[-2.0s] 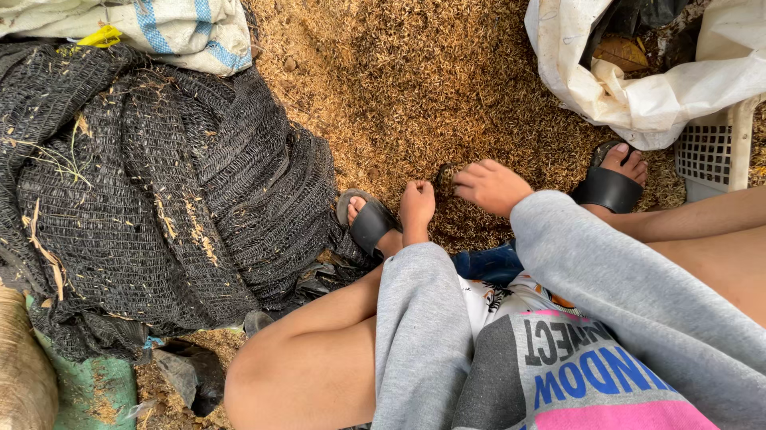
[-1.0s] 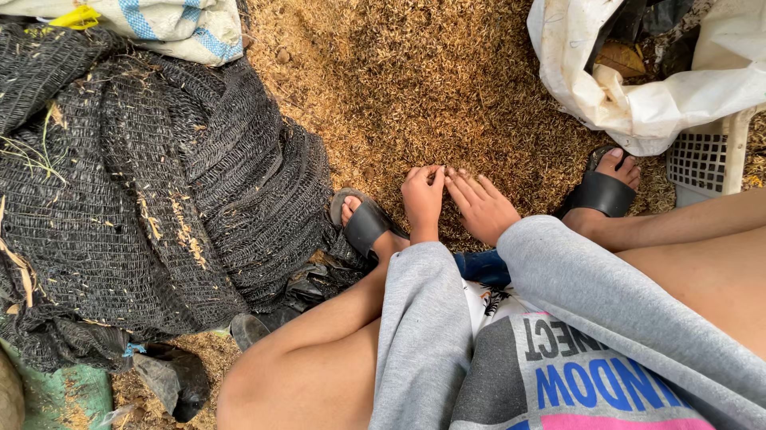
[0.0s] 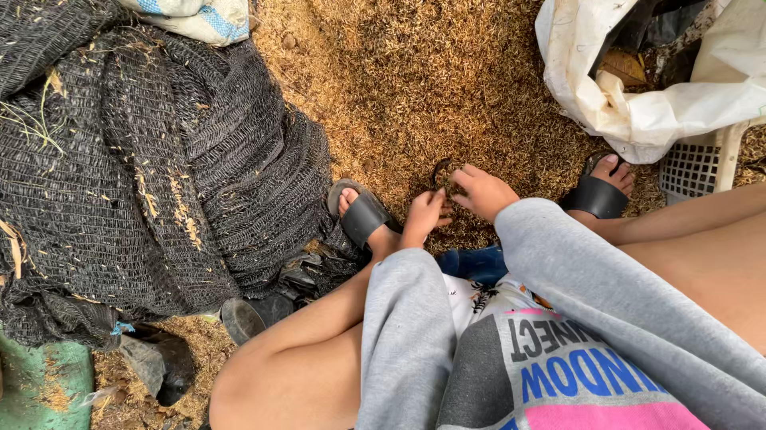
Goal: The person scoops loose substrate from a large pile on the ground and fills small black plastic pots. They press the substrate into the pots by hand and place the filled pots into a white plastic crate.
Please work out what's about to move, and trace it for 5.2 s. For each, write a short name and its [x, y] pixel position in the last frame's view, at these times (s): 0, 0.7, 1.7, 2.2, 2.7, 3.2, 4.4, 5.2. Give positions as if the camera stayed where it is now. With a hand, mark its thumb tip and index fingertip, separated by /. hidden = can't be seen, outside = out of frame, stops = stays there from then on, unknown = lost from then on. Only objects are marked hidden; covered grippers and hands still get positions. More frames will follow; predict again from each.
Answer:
left hand: [441, 192]/[445, 199] [438, 198]/[434, 210] [443, 199]/[456, 208] [467, 196]/[476, 203] [462, 201]/[461, 210] [425, 195]/[429, 191] [436, 187]/[427, 190] [437, 188]/[433, 197]
right hand: [457, 200]/[456, 185] [488, 152]/[492, 146] [460, 178]/[453, 164] [471, 181]/[460, 172] [464, 197]/[458, 192] [463, 194]/[460, 165] [468, 194]/[468, 173] [487, 157]/[487, 152]

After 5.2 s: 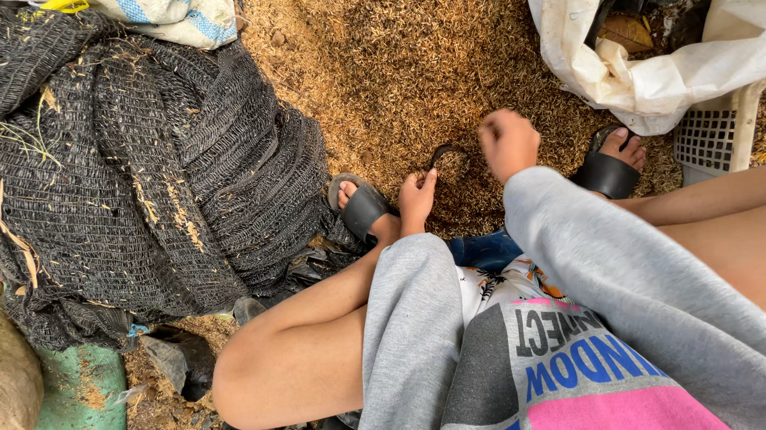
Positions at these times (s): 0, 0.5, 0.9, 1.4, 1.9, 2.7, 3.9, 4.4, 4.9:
small black plastic pot: [449, 165] [450, 166] [450, 161] [447, 166] [452, 169] [455, 164] [488, 109] outside outside
left hand: [433, 170]/[430, 180] [434, 174]/[430, 189] [436, 170]/[423, 173] [435, 167]/[428, 169] [449, 173]/[433, 161] [447, 176]/[449, 190] [398, 128]/[412, 113] [406, 156]/[422, 149] [404, 159]/[424, 156]
right hand: [479, 135]/[479, 129] [487, 123]/[488, 118] [452, 204]/[441, 161] [447, 184]/[449, 140] [461, 164]/[464, 154] [457, 176]/[467, 148] [497, 96]/[502, 72] outside outside

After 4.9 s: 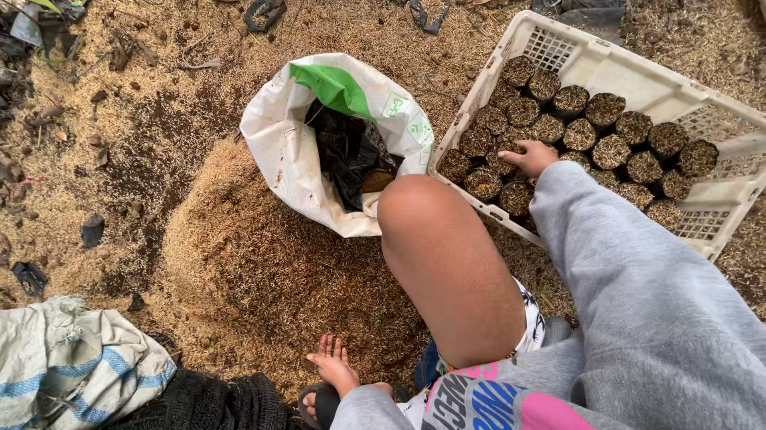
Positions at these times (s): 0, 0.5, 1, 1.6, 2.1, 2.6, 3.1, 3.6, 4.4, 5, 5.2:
small black plastic pot: hidden hidden hidden hidden hidden [297, 304] [319, 322] [311, 329] [314, 335] [317, 334] [309, 337]
left hand: [309, 343]/[327, 325] [317, 338]/[335, 324] [327, 333]/[341, 321] [327, 340]/[331, 335] [346, 320]/[338, 317] [310, 326]/[307, 315] [310, 330]/[302, 321] [305, 339]/[302, 336] [301, 338]/[304, 336] [309, 341]/[292, 343] [310, 340]/[289, 343]
right hand: [499, 157]/[517, 143] [515, 132]/[521, 142] [404, 118]/[382, 95] [393, 174]/[398, 170] [368, 165]/[381, 158] [321, 277]/[314, 284] [307, 295]/[312, 309] [307, 337]/[309, 321] [318, 349]/[305, 336] [308, 324]/[305, 315] [309, 326]/[305, 317]

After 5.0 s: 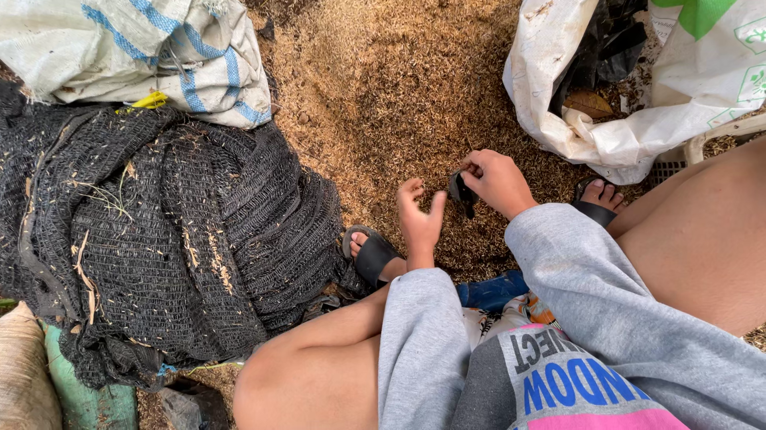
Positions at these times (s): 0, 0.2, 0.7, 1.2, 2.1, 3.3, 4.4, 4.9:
small black plastic pot: [462, 192] [450, 189] [405, 215] [393, 216] [431, 201] [440, 199] [437, 213] [440, 213]
left hand: [440, 192]/[417, 181] [447, 192]/[429, 178] [399, 225]/[405, 216] [387, 221]/[380, 208] [425, 206]/[418, 188] [440, 217]/[428, 195] [443, 218]/[429, 195] [434, 209]/[426, 198]
right hand: [463, 177]/[465, 167] [460, 179]/[460, 169] [458, 254]/[455, 254] [440, 171]/[432, 160] [452, 200]/[453, 185] [474, 222]/[469, 212] [446, 217]/[440, 213] [453, 232]/[468, 222]

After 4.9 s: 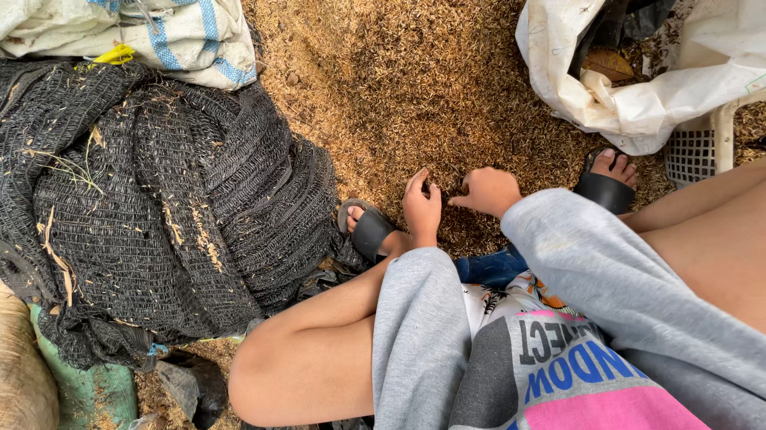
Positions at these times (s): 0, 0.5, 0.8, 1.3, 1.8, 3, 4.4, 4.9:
left hand: [434, 182]/[425, 169] [447, 182]/[419, 166] [445, 188]/[426, 175] [443, 184]/[425, 184] [450, 179]/[432, 184] [457, 178]/[444, 165] [435, 174]/[431, 172] [439, 175]/[438, 174]
right hand: [454, 207]/[469, 196] [509, 105]/[514, 82] [484, 163]/[475, 154] [492, 171]/[487, 165] [475, 166]/[467, 164] [495, 150]/[497, 134] [491, 153]/[494, 141] [452, 177]/[449, 159]

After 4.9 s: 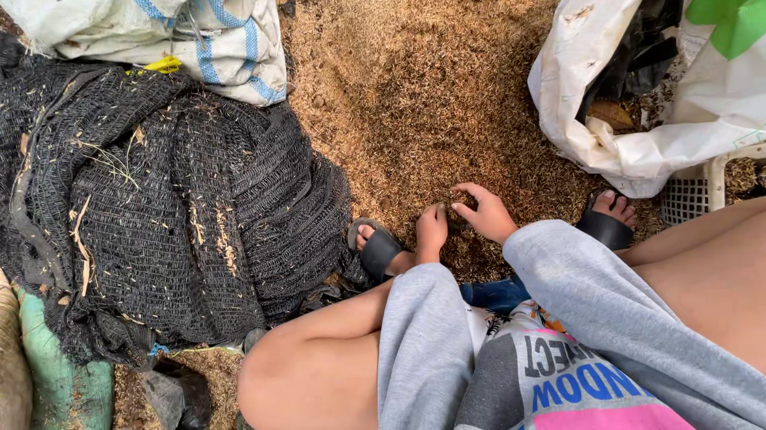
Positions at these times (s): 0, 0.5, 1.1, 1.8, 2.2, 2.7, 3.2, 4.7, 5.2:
small black plastic pot: [456, 208] [453, 208] [458, 212] [456, 215] [456, 211] [452, 213] [453, 224] stops
left hand: [443, 204]/[442, 203] [444, 200]/[439, 200] [447, 196]/[448, 195] [449, 202]/[444, 204] [444, 206]/[439, 206] [452, 231]/[454, 246] [450, 211]/[443, 203] [437, 209]/[431, 210] [440, 202]/[436, 201]
right hand: [455, 206]/[454, 189] [467, 228]/[456, 204] [462, 243]/[450, 216] [463, 237]/[455, 211] [467, 228]/[452, 213] [456, 226]/[456, 225] [479, 225]/[468, 209] [463, 227]/[459, 211] [463, 227]/[466, 218]

